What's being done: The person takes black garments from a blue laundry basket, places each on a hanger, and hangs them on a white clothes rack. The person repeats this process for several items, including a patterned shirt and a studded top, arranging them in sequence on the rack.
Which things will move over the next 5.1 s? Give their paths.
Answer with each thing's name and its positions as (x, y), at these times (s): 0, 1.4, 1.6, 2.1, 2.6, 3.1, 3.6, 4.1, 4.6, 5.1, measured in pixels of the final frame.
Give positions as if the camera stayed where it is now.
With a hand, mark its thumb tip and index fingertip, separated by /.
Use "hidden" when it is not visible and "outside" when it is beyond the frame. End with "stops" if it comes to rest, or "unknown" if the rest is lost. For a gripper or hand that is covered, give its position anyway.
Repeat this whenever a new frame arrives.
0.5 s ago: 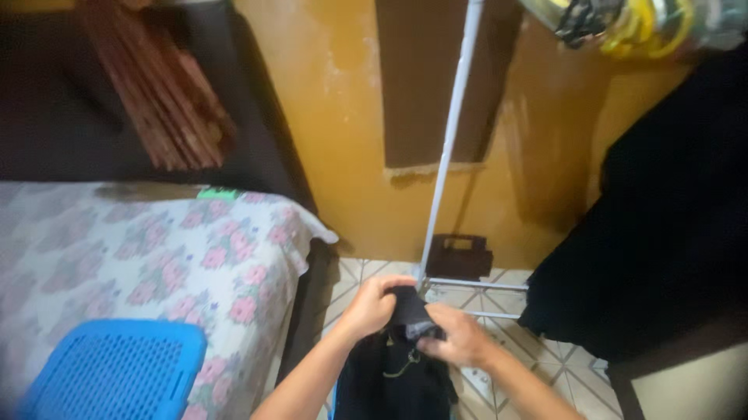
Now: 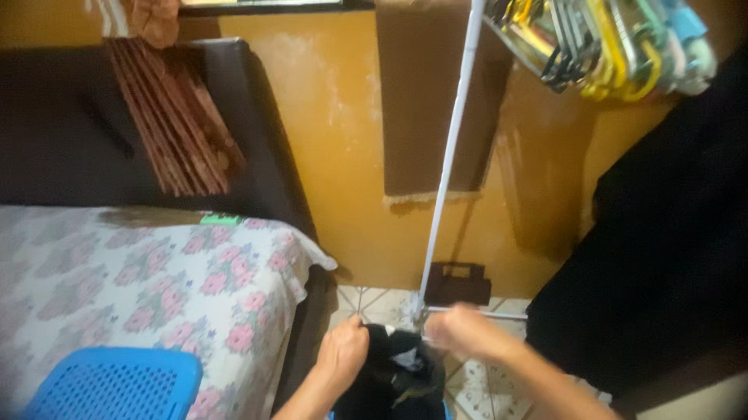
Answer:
black garment with drawstring: (392, 376) (404, 379) (400, 382) (389, 395) outside outside stops
dark gray plastic hanger: hidden (566, 104) (528, 190) (439, 306) (410, 320) (415, 350) (411, 360) (406, 356) (418, 354) (418, 359)
left hand: (361, 333)/(359, 338) (385, 323)/(402, 309) (389, 314)/(405, 303) (382, 319)/(402, 306) (408, 382)/(405, 367) (412, 394)/(409, 383) (405, 397)/(400, 392) (400, 401)/(405, 410) (404, 378)/(408, 392) (407, 386)/(399, 402)
right hand: (431, 337)/(430, 338) (628, 118)/(632, 89) (549, 285)/(538, 269) (415, 376)/(422, 366) (417, 381)/(421, 371) (416, 380)/(415, 397) (408, 403)/(406, 407) (403, 407)/(407, 406) (410, 401)/(413, 395) (410, 405)/(415, 403)

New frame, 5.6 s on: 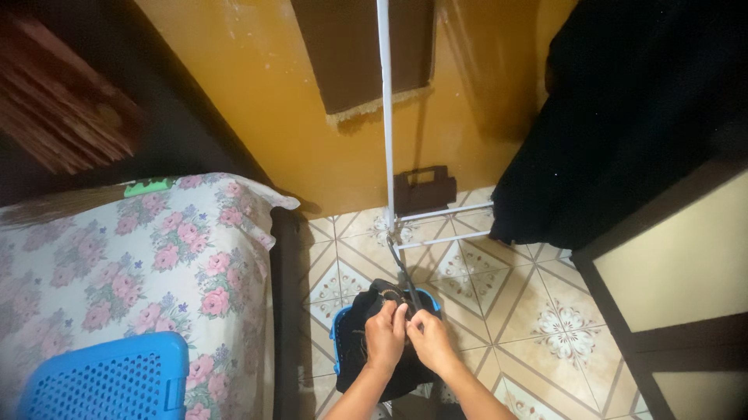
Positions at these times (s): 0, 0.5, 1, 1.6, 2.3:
left hand: (403, 304)/(397, 317) (415, 317)/(416, 310) (408, 309)/(405, 327) (408, 306)/(410, 309) (428, 335)/(425, 332)
right hand: (406, 324)/(413, 330) (420, 316)/(418, 325) (412, 324)/(413, 326) (410, 321)/(412, 329) (421, 314)/(422, 327)

